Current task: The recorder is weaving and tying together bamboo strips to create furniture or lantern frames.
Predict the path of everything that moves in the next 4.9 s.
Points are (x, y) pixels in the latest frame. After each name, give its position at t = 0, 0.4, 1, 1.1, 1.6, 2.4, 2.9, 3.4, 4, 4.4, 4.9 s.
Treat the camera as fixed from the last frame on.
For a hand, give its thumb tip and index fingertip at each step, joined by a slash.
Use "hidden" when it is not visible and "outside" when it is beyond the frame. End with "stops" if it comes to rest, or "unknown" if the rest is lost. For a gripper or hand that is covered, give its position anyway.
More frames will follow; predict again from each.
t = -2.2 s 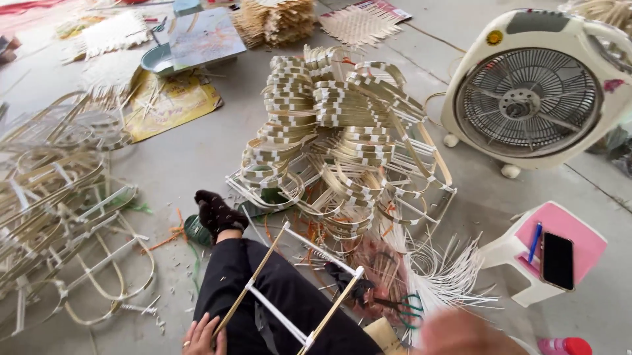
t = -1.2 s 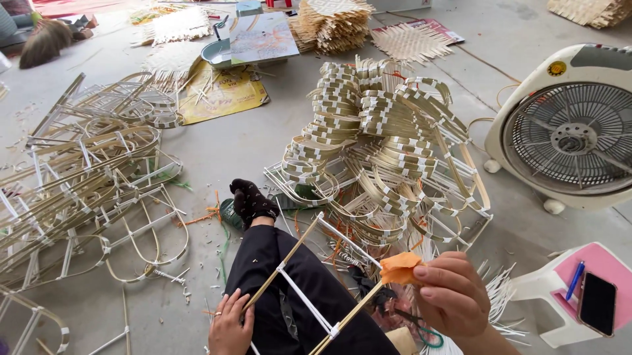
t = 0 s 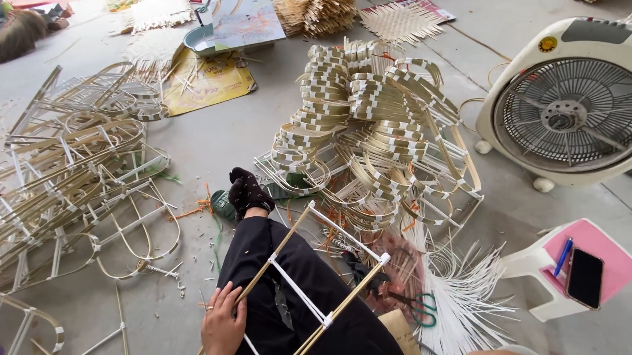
U-shaped bamboo frame with white crossbars: (296, 293) (296, 294) (287, 305) (285, 309) (286, 314) (294, 321) (312, 324) (307, 341) (331, 354) (365, 332) (384, 337)
piece of orange fruit: hidden hidden (445, 288) (433, 328) (414, 349) hidden hidden hidden hidden hidden hidden
left hand: (243, 299)/(239, 287) (241, 300)/(237, 288) (238, 306)/(235, 295) (237, 309)/(234, 297) (238, 311)/(237, 299) (240, 316)/(237, 304) (244, 320)/(241, 310) outside outside outside outside

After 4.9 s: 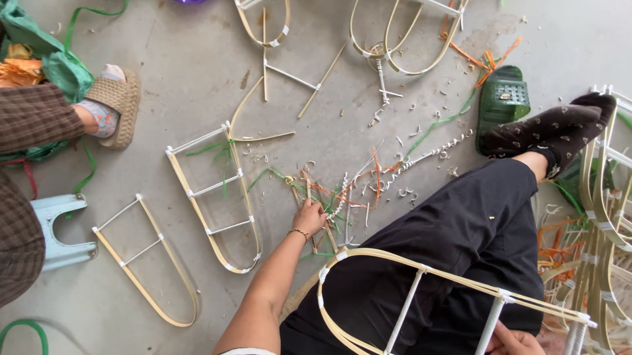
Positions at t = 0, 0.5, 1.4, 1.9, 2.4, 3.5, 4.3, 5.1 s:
U-shaped bamboo frame with white crossbars: (469, 320) (482, 315) hidden hidden (494, 259) (474, 308) (471, 313) (471, 314)
short pale bamboo stick: hidden (321, 198) (321, 198) (321, 198) (321, 198) (321, 198) (321, 198) (307, 182)
left hand: (326, 216)/(321, 214) (351, 237)/(349, 228) (315, 281)/(312, 284) (264, 273)/(261, 274) (274, 252)/(260, 249) (302, 225)/(296, 221) (306, 184)/(299, 184) (309, 202)/(302, 198)
right hand: (495, 324)/(491, 345) (510, 306)/(508, 324) unknown

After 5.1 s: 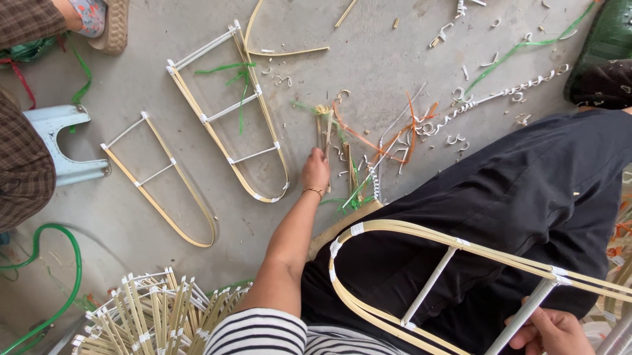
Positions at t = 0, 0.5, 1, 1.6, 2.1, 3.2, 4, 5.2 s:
U-shaped bamboo frame with white crossbars: (489, 308) (486, 303) (494, 307) (489, 308) (482, 297) (547, 343) stops
short pale bamboo stick: (329, 136) (328, 141) (307, 145) (313, 139) stops
short flat bamboo strip: hidden (335, 142) (335, 142) (333, 131) (334, 138) outside outside outside
left hand: (328, 160)/(321, 155) (347, 168)/(340, 168) (308, 141)/(301, 132) (334, 160)/(324, 152) (327, 160)/(326, 150) outside (572, 334)/(548, 347) outside
right hand: (530, 303)/(516, 321) (528, 298)/(515, 318) (535, 299)/(522, 320) (534, 302)/(519, 320) (532, 295)/(515, 313) outside outside outside

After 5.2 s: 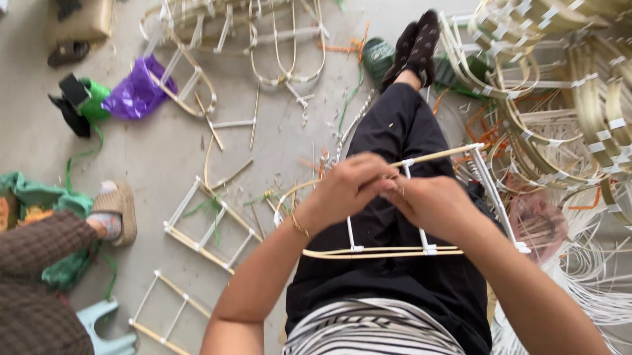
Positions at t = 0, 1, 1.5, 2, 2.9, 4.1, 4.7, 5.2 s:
U-shaped bamboo frame with white crossbars: (405, 209) (443, 225) (444, 247) (454, 252) (456, 250) (450, 249) stops
short flat bamboo strip: (393, 182) (378, 232) (380, 245) (381, 258) (383, 258) (377, 250) (376, 253) (381, 251)
left hand: (388, 184)/(391, 165) (374, 197)/(380, 181) (371, 217)/(380, 203) (383, 236)/(388, 222) (392, 229)/(385, 220) (373, 222)/(379, 218) (383, 231)/(377, 223) (384, 226)/(380, 221)
right hand: (386, 198)/(396, 192) (377, 222)/(372, 228) (378, 248)/(379, 256) (382, 251)/(381, 252) (379, 253)/(390, 253) (391, 226)/(392, 223) (391, 227)/(390, 221) (393, 223)/(395, 214)

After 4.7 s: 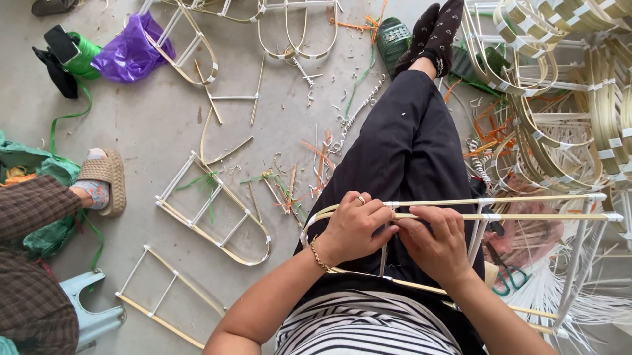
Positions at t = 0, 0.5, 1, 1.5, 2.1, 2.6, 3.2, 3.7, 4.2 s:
U-shaped bamboo frame with white crossbars: (462, 251) (464, 253) (463, 253) (461, 256) (454, 251) (429, 234) (418, 231) (452, 255) (440, 232)
short flat bamboo strip: (384, 251) (389, 250) (390, 247) (388, 253) (384, 255) (386, 250) (380, 254) (383, 254) (379, 237)
left hand: (394, 229)/(388, 220) (395, 224)/(391, 219) (395, 225)/(392, 217) (400, 219)/(396, 215) (396, 221)/(395, 214) (393, 220)/(393, 212) (393, 224)/(389, 215) (389, 216)/(383, 214) (373, 202)/(370, 199)
right hand: (401, 225)/(402, 219) (404, 221)/(408, 212) (405, 219)/(409, 213) (406, 221)/(411, 215) (404, 224)/(407, 216) (403, 216)/(405, 212) (403, 211)/(407, 207) (458, 231)/(464, 216) (560, 285)/(554, 283)

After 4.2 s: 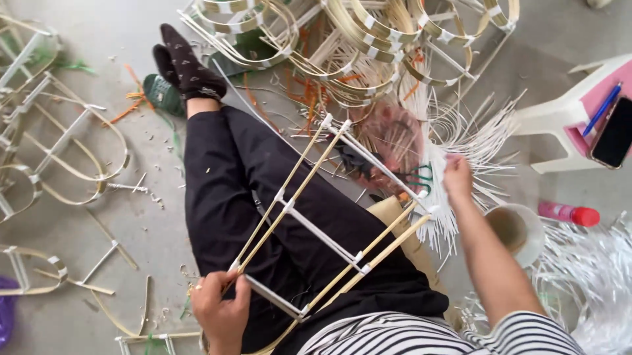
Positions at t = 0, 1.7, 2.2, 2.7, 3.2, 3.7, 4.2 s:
U-shaped bamboo frame with white crossbars: (316, 237) (305, 250) (299, 261) (299, 263) (316, 259) (316, 258) (308, 259)
short flat bamboo strip: (272, 296) (268, 304) (266, 306) (264, 310) (271, 303) stops
long white binding strip: hidden hidden (326, 302) (331, 323) (316, 353) outside outside
left hand: (241, 275)/(236, 277) (247, 268)/(242, 274) (247, 268)/(241, 273) (249, 269)/(242, 276) (263, 263)/(258, 258) (262, 264)/(254, 262) (258, 265)/(252, 262)

